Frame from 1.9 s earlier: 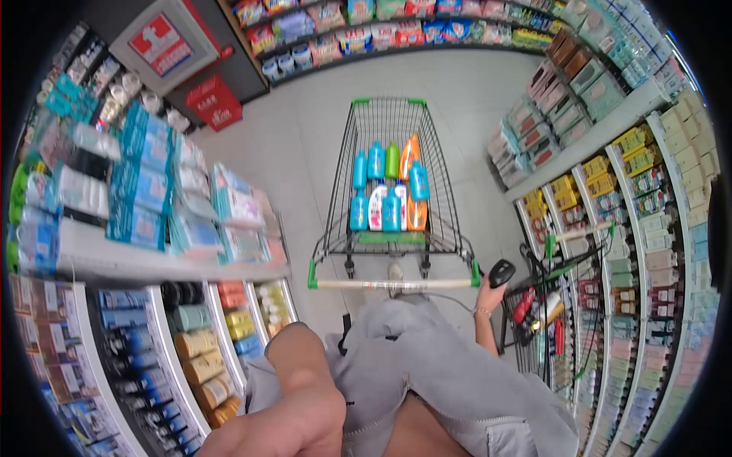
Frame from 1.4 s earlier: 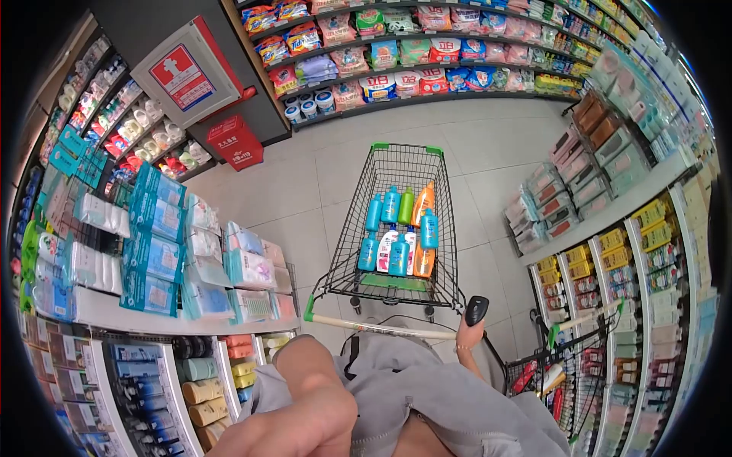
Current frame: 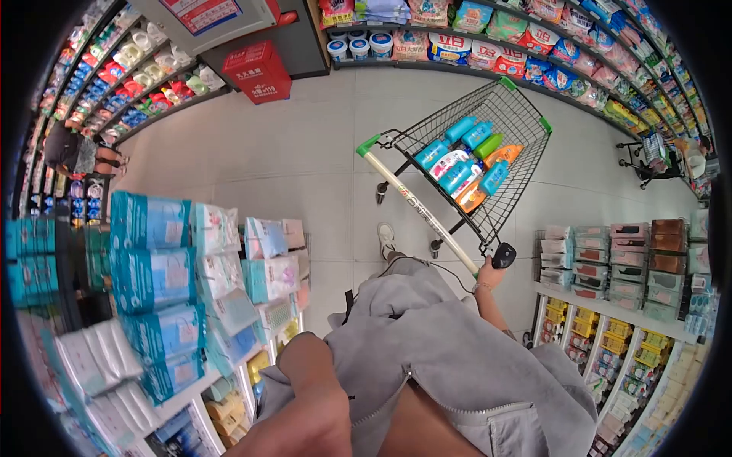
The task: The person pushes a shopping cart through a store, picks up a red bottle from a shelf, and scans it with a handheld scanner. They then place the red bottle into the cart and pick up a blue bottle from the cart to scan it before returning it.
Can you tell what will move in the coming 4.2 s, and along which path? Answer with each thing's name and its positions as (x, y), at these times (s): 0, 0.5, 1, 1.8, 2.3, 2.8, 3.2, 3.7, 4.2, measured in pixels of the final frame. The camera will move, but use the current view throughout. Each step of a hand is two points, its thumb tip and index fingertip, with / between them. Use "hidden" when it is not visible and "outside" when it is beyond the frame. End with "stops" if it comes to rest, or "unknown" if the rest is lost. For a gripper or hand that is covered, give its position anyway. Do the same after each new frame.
wire shopping cart with green trim: (463, 175) (440, 16) outside (373, 1) (434, 24) (486, 24) (505, 23) (528, 32) (564, 70)
black handheld barcode scanner: (503, 256) (492, 212) (467, 186) (406, 145) (402, 126) (416, 125) (417, 70) (423, 51) (442, 80)
left hand: outside (228, 63)/(201, 58) (270, 149)/(270, 152) (269, 89)/(270, 92) (325, 35)/(324, 39) (433, 10)/(432, 13) (460, 0)/(457, 2) (501, 14)/(497, 14) (532, 46)/(531, 47)
right hand: (488, 255)/(495, 260) (477, 213)/(484, 220) (450, 184)/(457, 194) (392, 138)/(395, 151) (394, 118)/(392, 129) (406, 110)/(400, 121) (414, 61)/(407, 68) (429, 47)/(418, 53) (448, 71)/(434, 76)

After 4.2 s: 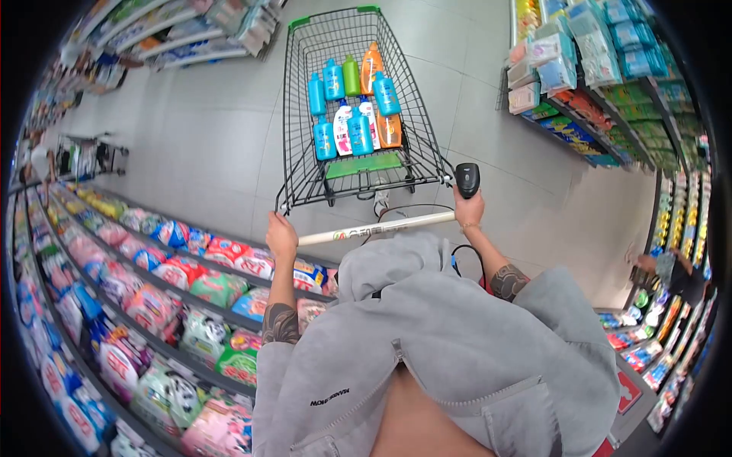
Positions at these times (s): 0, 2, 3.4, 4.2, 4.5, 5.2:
wire shopping cart with green trim: (355, 123) outside outside outside outside outside
black handheld barcode scanner: (467, 179) (517, 16) outside outside outside outside
left hand: (279, 214)/(275, 216) outside outside outside outside outside
right hand: (456, 187)/(467, 188) (510, 10)/(519, 22) outside outside outside outside

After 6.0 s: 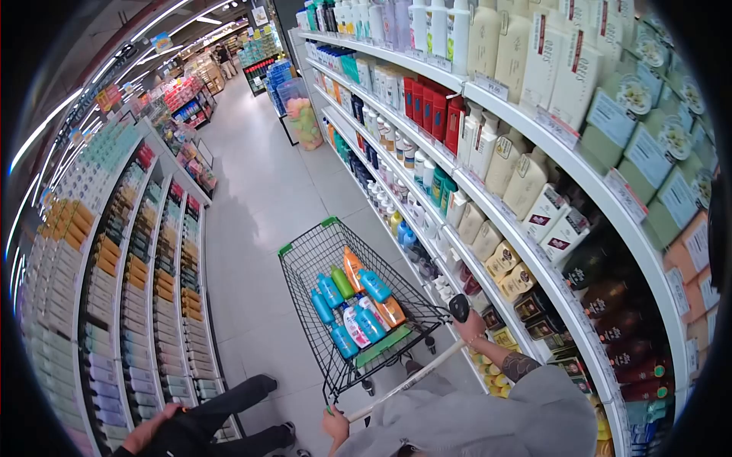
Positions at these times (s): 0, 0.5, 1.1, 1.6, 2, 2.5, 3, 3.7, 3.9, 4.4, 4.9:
wire shopping cart with green trim: (357, 311) (330, 254) (300, 205) (283, 177) (280, 160) (271, 139) (258, 130) (241, 122) (239, 119) (238, 111) (237, 106)
black handheld barcode scanner: (459, 307) (418, 257) (371, 203) (349, 170) (340, 148) (320, 125) (298, 114) (279, 109) (275, 106) (269, 100) (263, 95)
left hand: (333, 406)/(336, 413) (301, 353)/(308, 362) (267, 282)/(273, 291) (257, 230)/(262, 239) (262, 204)/(265, 212) (257, 181)/(260, 186) (240, 165)/(244, 172) (225, 146)/(225, 151) (223, 142)/(223, 147) (222, 133)/(222, 138) (219, 128)/(220, 132)
right hand: (452, 318)/(467, 314) (415, 268)/(427, 262) (367, 213)/(379, 203) (345, 177)/(355, 173) (336, 152)/(345, 150) (318, 128)/(325, 126) (295, 117)/(303, 114) (276, 112)/(282, 111) (272, 108)/(278, 108) (266, 102)/(271, 101) (260, 97)/(265, 97)

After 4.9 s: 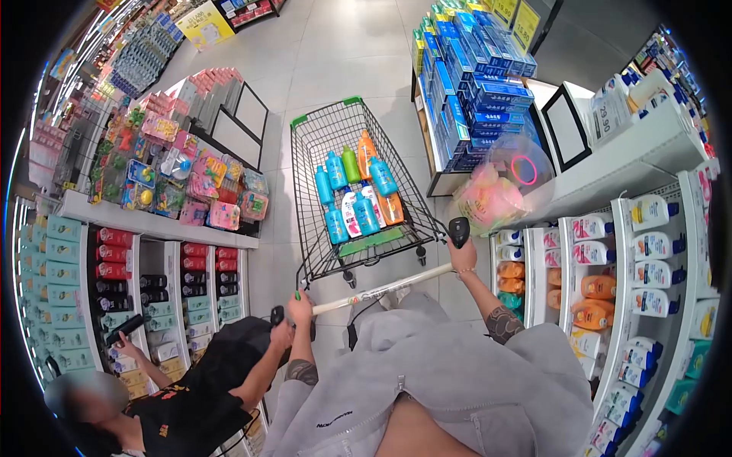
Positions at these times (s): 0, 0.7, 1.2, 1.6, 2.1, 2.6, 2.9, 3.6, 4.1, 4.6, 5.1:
wire shopping cart with green trim: (361, 203) (337, 133) (337, 94) (338, 67) (339, 45) (329, 36) (317, 34) (296, 40) (287, 44) (266, 44) (261, 51)
black handheld barcode scanner: (459, 232) (426, 174) (422, 122) (414, 91) (398, 66) (365, 57) (328, 60) (280, 72) (259, 85) (222, 97) (201, 111)
left hand: (300, 289)/(305, 297) (271, 197)/(273, 206) (280, 146)/(282, 155) (284, 109)/(285, 118) (280, 80)/(279, 89) (265, 64)/(263, 70) (255, 53)/(252, 58) (238, 54)/(236, 57) (238, 49)/(236, 51) (224, 44)/(223, 45) (225, 42)/(225, 42)
right hand: (448, 239)/(461, 240) (414, 179)/(427, 178) (412, 125)/(427, 127) (406, 92)/(416, 95) (390, 67)/(400, 70) (356, 59)/(366, 60) (322, 64)/(331, 61) (273, 74)/(279, 73) (252, 86)/(257, 88) (217, 95)/(219, 100) (200, 106)/(199, 113)

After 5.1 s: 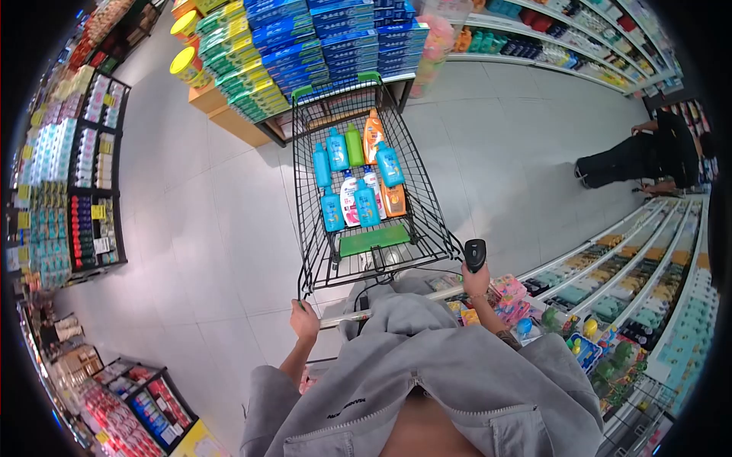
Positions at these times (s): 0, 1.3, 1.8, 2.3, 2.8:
wire shopping cart with green trim: (364, 194) (479, 152) (513, 123) (528, 96) (530, 66)
black handheld barcode scanner: (475, 254) (538, 259) (557, 222) (565, 174) (564, 135)
left hand: (304, 301)/(300, 304) (378, 189)/(368, 195) (410, 137)/(403, 143) (437, 76)/(429, 81) (460, 37)/(452, 37)
right hand: (465, 263)/(474, 261) (529, 262)/(534, 268) (550, 223)/(556, 228) (558, 170)/(563, 178) (557, 134)/(563, 138)

